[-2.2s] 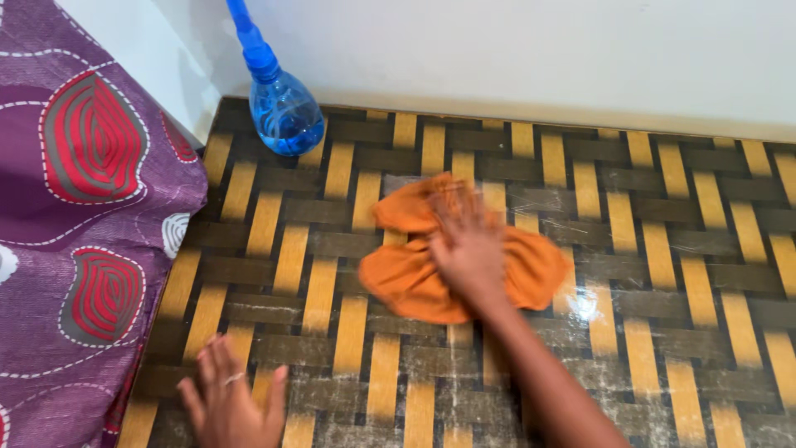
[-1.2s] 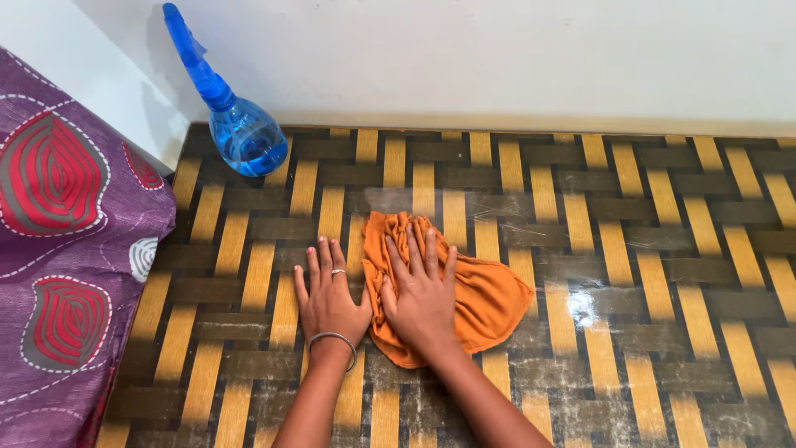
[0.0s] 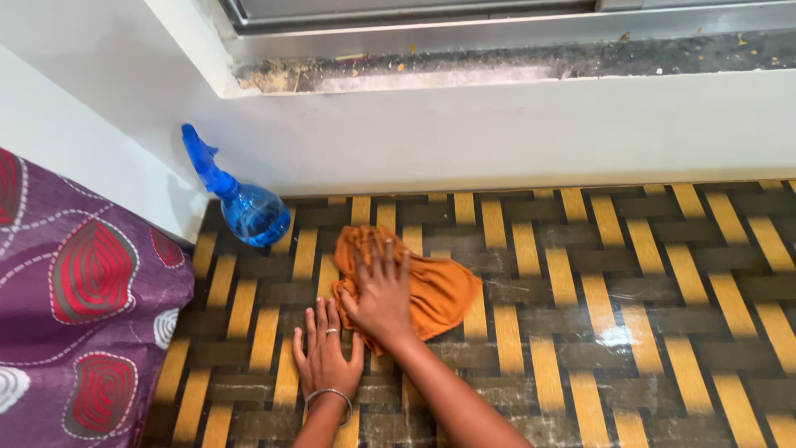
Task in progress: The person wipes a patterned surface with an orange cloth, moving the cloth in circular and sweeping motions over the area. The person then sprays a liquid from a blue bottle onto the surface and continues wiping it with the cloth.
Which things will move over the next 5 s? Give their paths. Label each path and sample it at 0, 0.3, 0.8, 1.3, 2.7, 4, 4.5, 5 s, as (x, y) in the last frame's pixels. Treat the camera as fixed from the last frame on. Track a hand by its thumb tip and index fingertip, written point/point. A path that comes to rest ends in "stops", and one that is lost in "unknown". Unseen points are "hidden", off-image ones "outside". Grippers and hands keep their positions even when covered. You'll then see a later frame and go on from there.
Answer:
orange cloth: (398, 286) (429, 249) (597, 260) (474, 252) (501, 264) (563, 251) (543, 273) (578, 253)
left hand: (359, 335)/(327, 297) (354, 331)/(326, 298) (403, 306)/(390, 278) (438, 293)/(423, 266) (438, 287)/(423, 255) stops
right hand: (341, 287)/(359, 242) (393, 239)/(396, 205) (559, 230)/(580, 208) (428, 246)/(436, 214) (463, 252)/(461, 225) (525, 229)/(528, 208) (484, 261)/(507, 221) (534, 241)/(539, 209)

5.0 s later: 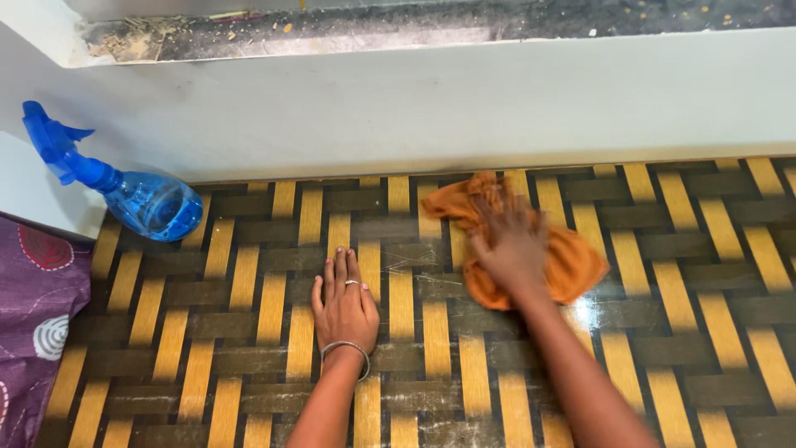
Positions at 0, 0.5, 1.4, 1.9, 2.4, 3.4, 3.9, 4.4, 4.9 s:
orange cloth: (519, 245) (604, 247) (647, 232) (512, 249) (693, 229) (633, 225) (680, 227) (681, 239) (763, 229)
left hand: (361, 286)/(348, 250) (361, 286)/(347, 250) (464, 275)/(456, 237) (460, 278)/(455, 240) (461, 274)/(455, 237) (461, 273)/(455, 237) (461, 275)/(454, 239) (528, 257)/(521, 220) (536, 253)/(530, 214)
right hand: (472, 233)/(480, 196) (562, 211)/(594, 182) (614, 196)/(639, 177) (459, 236)/(473, 203) (675, 198)/(701, 175) (612, 205)/(610, 175) (662, 203)/(680, 165) (666, 223)/(674, 178) (745, 207)/(769, 169)

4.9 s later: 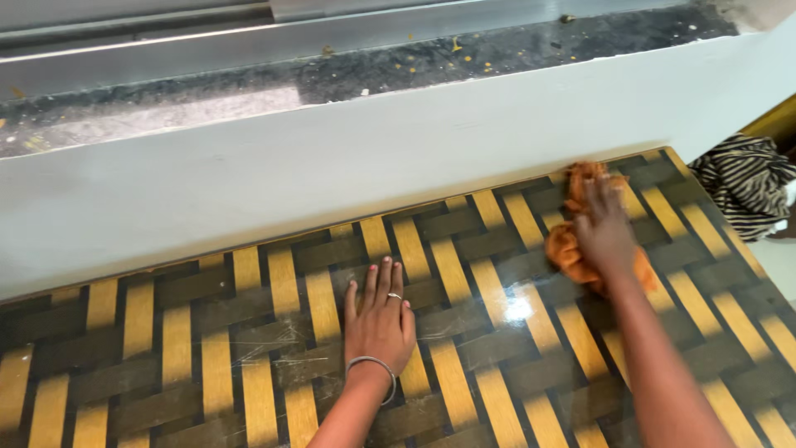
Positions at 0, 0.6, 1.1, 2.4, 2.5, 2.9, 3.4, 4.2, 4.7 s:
orange cloth: (597, 233) (496, 283) (615, 221) (666, 215) (688, 241) outside (617, 266) (552, 257) (338, 303)
left hand: (404, 303)/(392, 263) (426, 295)/(412, 255) (426, 295)/(412, 255) (449, 292)/(432, 253) (452, 295)/(432, 256) (439, 319)/(419, 277) (438, 315)/(419, 271) (297, 366)/(288, 322) (265, 356)/(220, 329)
right hand: (580, 216)/(590, 179) (476, 274)/(458, 237) (602, 201)/(607, 168) (668, 191)/(685, 168) (690, 216)/(710, 198) outside (617, 238)/(642, 206) (542, 232)/(555, 205) (307, 292)/(308, 246)

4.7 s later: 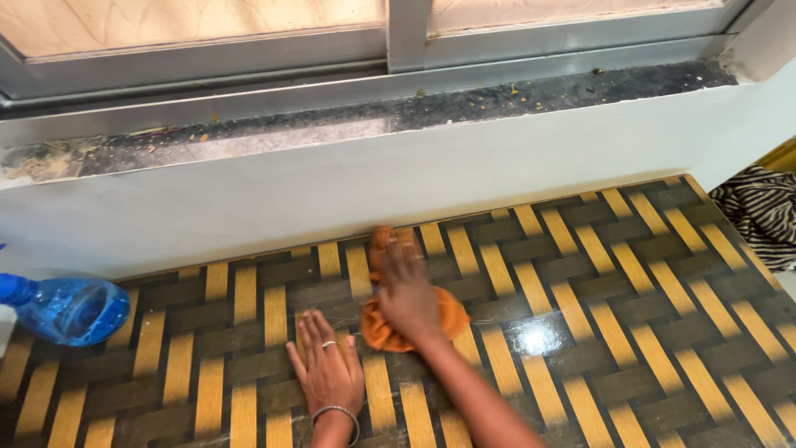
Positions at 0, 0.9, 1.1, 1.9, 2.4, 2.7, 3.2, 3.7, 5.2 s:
orange cloth: (408, 296) (452, 292) (355, 320) (538, 301) (286, 355) (299, 351) (477, 296) (212, 344) (345, 297)
left hand: (348, 334)/(313, 308) (310, 353)/(298, 315) (296, 355)/(272, 320) (261, 368)/(253, 332) (234, 371)/(203, 347) (228, 377)/(207, 347) (214, 382)/(202, 344) (190, 391)/(153, 361) (155, 406)/(166, 369)
right hand: (382, 285)/(385, 246) (442, 275)/(450, 238) (332, 308)/(335, 264) (534, 278)/(549, 254) (260, 343)/(265, 292) (284, 337)/(275, 295) (471, 272)/(489, 245) (183, 337)/(188, 294) (342, 283)/(335, 252)

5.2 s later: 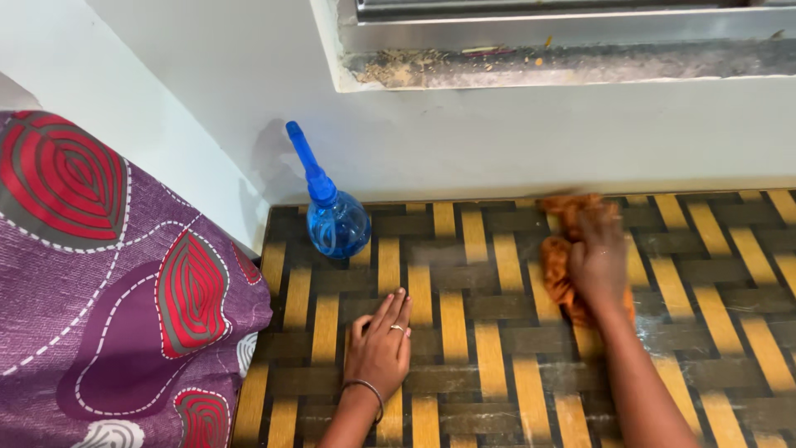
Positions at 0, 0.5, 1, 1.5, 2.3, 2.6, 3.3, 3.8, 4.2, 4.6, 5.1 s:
orange cloth: (585, 259) (413, 314) (554, 254) (395, 349) (370, 336) (382, 413) (670, 290) (466, 344) (601, 309) (784, 319) (554, 346)
left hand: (405, 331)/(408, 299) (366, 322)/(340, 294) (344, 329)/(315, 292) (330, 318)/(308, 290) (342, 283)/(297, 265) (353, 293)/(306, 269) (385, 313)/(350, 277) (384, 315)/(350, 280) (457, 322)/(434, 286) stops
right hand: (582, 243)/(579, 211) (394, 305)/(386, 265) (544, 235)/(546, 206) (379, 337)/(354, 304) (340, 344)/(326, 315) (328, 439)/(311, 414) (670, 269)/(665, 241) (450, 329)/(438, 292) (593, 290)/(582, 254) (793, 299)/outside (530, 331)/(528, 283)

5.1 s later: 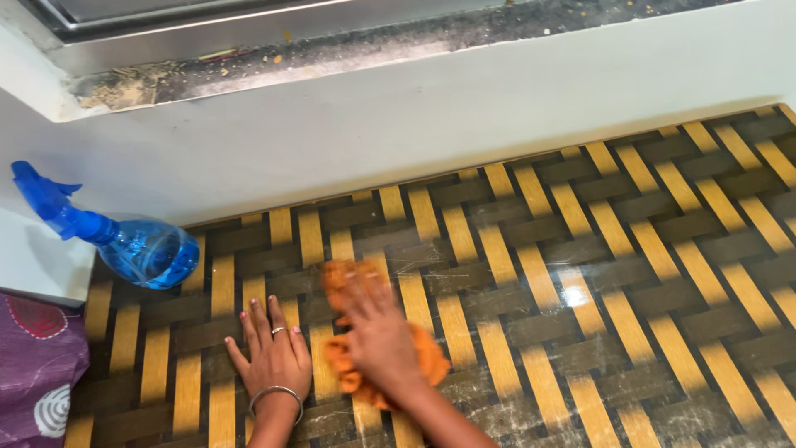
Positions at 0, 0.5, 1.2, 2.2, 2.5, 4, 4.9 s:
orange cloth: (377, 339) (526, 282) (499, 302) (705, 279) (602, 282) (528, 312) outside
left hand: (294, 330)/(269, 299) (379, 305)/(352, 271) (382, 300)/(359, 266) (384, 298)/(363, 267) (383, 298)/(363, 266) (421, 288)/(401, 254) (454, 288)/(437, 255)
right hand: (354, 327)/(347, 280) (521, 265)/(515, 226) (483, 286)/(480, 242) (702, 257)/(708, 226) (597, 265)/(597, 221) (511, 301)/(502, 260) outside

